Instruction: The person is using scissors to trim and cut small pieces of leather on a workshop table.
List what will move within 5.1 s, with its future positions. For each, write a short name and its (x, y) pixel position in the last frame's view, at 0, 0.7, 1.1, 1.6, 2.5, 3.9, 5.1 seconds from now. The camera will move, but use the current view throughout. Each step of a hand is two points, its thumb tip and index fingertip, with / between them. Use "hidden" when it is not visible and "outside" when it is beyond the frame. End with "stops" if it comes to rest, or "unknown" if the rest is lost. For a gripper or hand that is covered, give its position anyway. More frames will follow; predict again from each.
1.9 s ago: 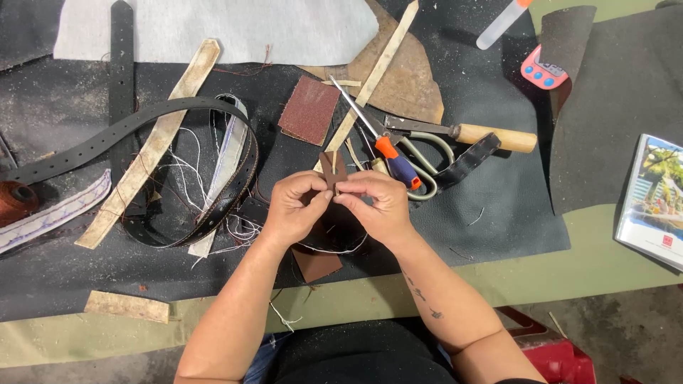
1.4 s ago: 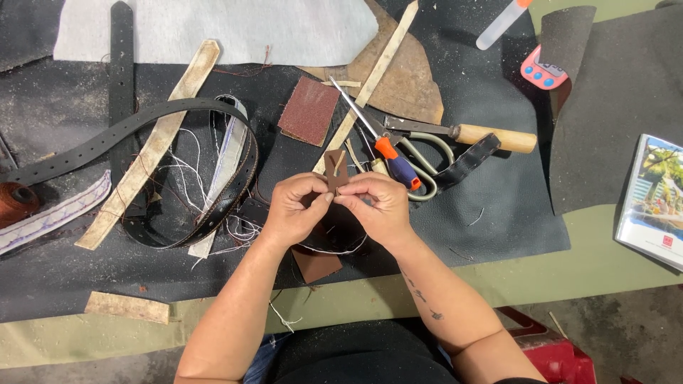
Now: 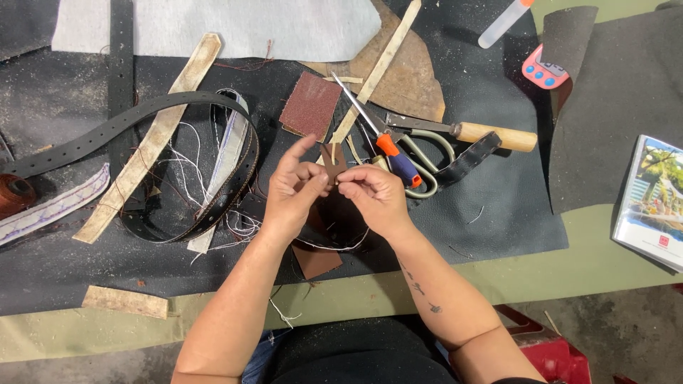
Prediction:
black stitched leather strap: (341, 230) (342, 231) (343, 233) (343, 232) (345, 233) (305, 240) (346, 224)
small notched brown leather piece: (333, 162) (332, 168) (333, 169) (332, 170) (337, 170) (335, 174) (351, 157)
left hand: (326, 176)/(314, 139) (329, 185)/(330, 167) (332, 189)/(331, 182) (330, 189)/(328, 188) (326, 188)/(327, 185) (258, 210)/(252, 217) (343, 173)/(341, 163)
right hand: (341, 184)/(340, 179) (339, 190)/(340, 182) (340, 192)/(343, 184) (339, 193)/(342, 185) (341, 196)/(351, 173) (337, 191)/(339, 187) (352, 178)/(364, 154)

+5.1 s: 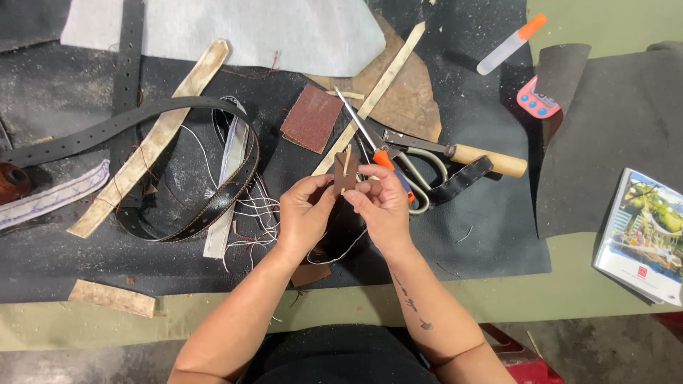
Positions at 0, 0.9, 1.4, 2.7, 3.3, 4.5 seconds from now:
black stitched leather strap: (336, 237) (340, 240) (338, 238) (340, 236) (340, 237) (307, 248)
small notched brown leather piece: (346, 172) (348, 175) (357, 192) (344, 194) (345, 189) (332, 178)
left hand: (337, 186)/(335, 177) (340, 198)/(337, 184) (342, 199)/(341, 195) (336, 193)/(331, 192) (350, 207)/(343, 179) (296, 172)/(292, 170)
right hand: (345, 192)/(359, 170) (347, 192)/(355, 168) (344, 205)/(352, 187) (352, 202)/(354, 186) (357, 190)/(361, 179) (374, 214)/(383, 199)

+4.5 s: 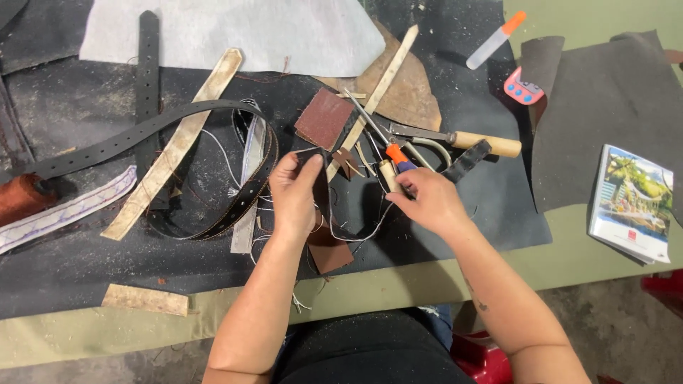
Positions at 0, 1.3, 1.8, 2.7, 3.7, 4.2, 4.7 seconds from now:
large metal scissors: (416, 153) (415, 169) (525, 88) (421, 265) (412, 240) stops
black stitched leather strap: (339, 226) (349, 228) (381, 212) (399, 237) (387, 227) stops
left hand: (325, 157)/(321, 155) (345, 170)/(346, 168) (340, 165)/(343, 160) (389, 183)/(384, 199) (384, 179)/(384, 187) (387, 183)/(390, 184) (387, 184)/(388, 192)
right hand: (391, 197)/(399, 183) (410, 182)/(420, 170) (494, 127)/(520, 98) (438, 335)/(380, 251) (432, 294)/(400, 263) (430, 290)/(405, 267) (419, 283)/(405, 266)

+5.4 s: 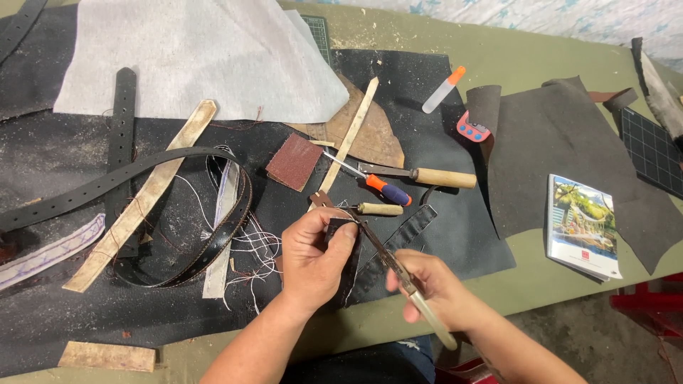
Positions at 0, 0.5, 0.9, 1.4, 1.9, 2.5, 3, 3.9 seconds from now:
large metal scissors: (401, 273) (403, 268) (413, 265) (419, 265) (433, 265) (438, 267) (436, 269) (428, 183)
black stitched leather strap: (353, 275) (355, 273) (359, 275) (364, 275) (366, 278) (352, 275) (353, 268) (366, 251)
left hand: (351, 226)/(353, 229) (357, 226)/(356, 237) (362, 229)/(361, 238) (366, 236)/(368, 241) (370, 238)/(371, 241) (357, 229)/(359, 228) (354, 221)/(357, 220) (355, 221)/(369, 207)
right hand: (411, 316)/(393, 294) (436, 342)/(375, 260) (459, 337)/(417, 283) (445, 324)/(447, 286) (424, 304)/(449, 290) (467, 344)/(424, 285) (471, 347)/(424, 285) (376, 227)/(391, 202)

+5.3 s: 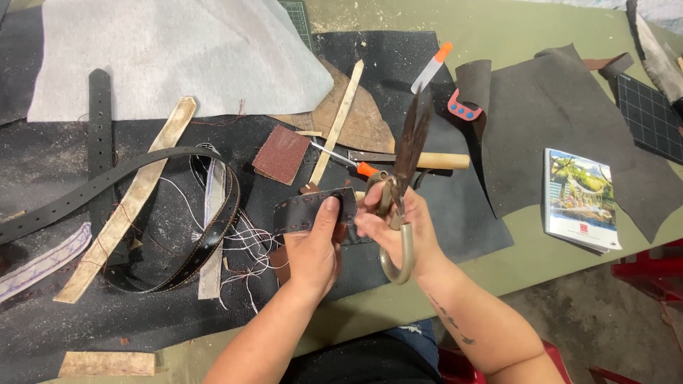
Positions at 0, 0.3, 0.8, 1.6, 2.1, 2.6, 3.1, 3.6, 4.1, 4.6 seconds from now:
large metal scissors: (401, 187) (396, 197) (426, 233) (360, 259) (359, 258) (360, 260) (363, 261) (370, 261) (377, 268) (398, 270)
black stitched leather strap: (307, 211) (315, 213) (297, 211) (292, 220) (292, 223) (292, 223) (291, 223) (294, 224) (295, 224) (302, 225)
left hand: (336, 192)/(335, 205) (345, 191)/(341, 204) (326, 192)/(314, 199) (323, 212)/(320, 216) (328, 213)/(322, 225) (331, 211)/(328, 210) (331, 210)/(329, 208) (337, 215)/(329, 226) (339, 218)/(328, 233) (348, 225)/(340, 236)
right hand: (356, 220)/(368, 206) (355, 227)/(371, 210) (386, 251)/(394, 242) (383, 328)/(338, 258) (384, 334)/(345, 274) (387, 337)/(341, 263) (381, 325)/(356, 279) (381, 315)/(379, 290) (388, 313)/(384, 295) (407, 312)/(412, 294)

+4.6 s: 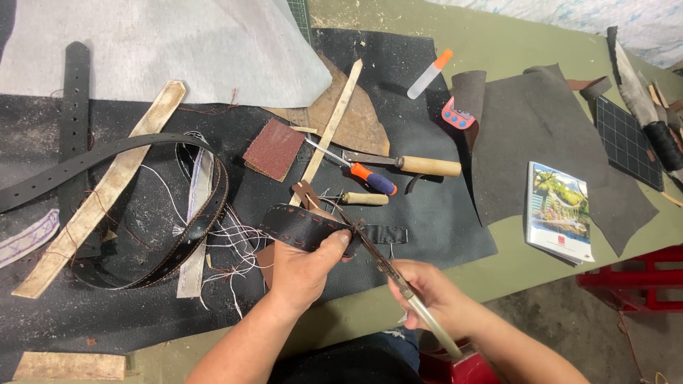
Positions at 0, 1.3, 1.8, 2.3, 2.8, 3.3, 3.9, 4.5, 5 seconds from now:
large metal scissors: (395, 277) (412, 266) (409, 266) (408, 274) (410, 273) (405, 271) (414, 251) (400, 256) (395, 250)
left hand: (347, 229)/(338, 240) (351, 230)/(352, 237) (351, 230)/(341, 239) (353, 235)/(363, 230) (352, 232)/(356, 233) (344, 228)/(337, 247) (332, 213)/(337, 208) (336, 214)/(336, 216) (350, 224)/(351, 227)
right hand: (406, 322)/(407, 302) (469, 362)/(394, 273) (464, 356)/(394, 275) (431, 343)/(426, 296) (401, 302)/(419, 299) (432, 343)/(384, 280) (425, 304)/(428, 271) (413, 352)/(409, 254) (399, 338)/(420, 260)

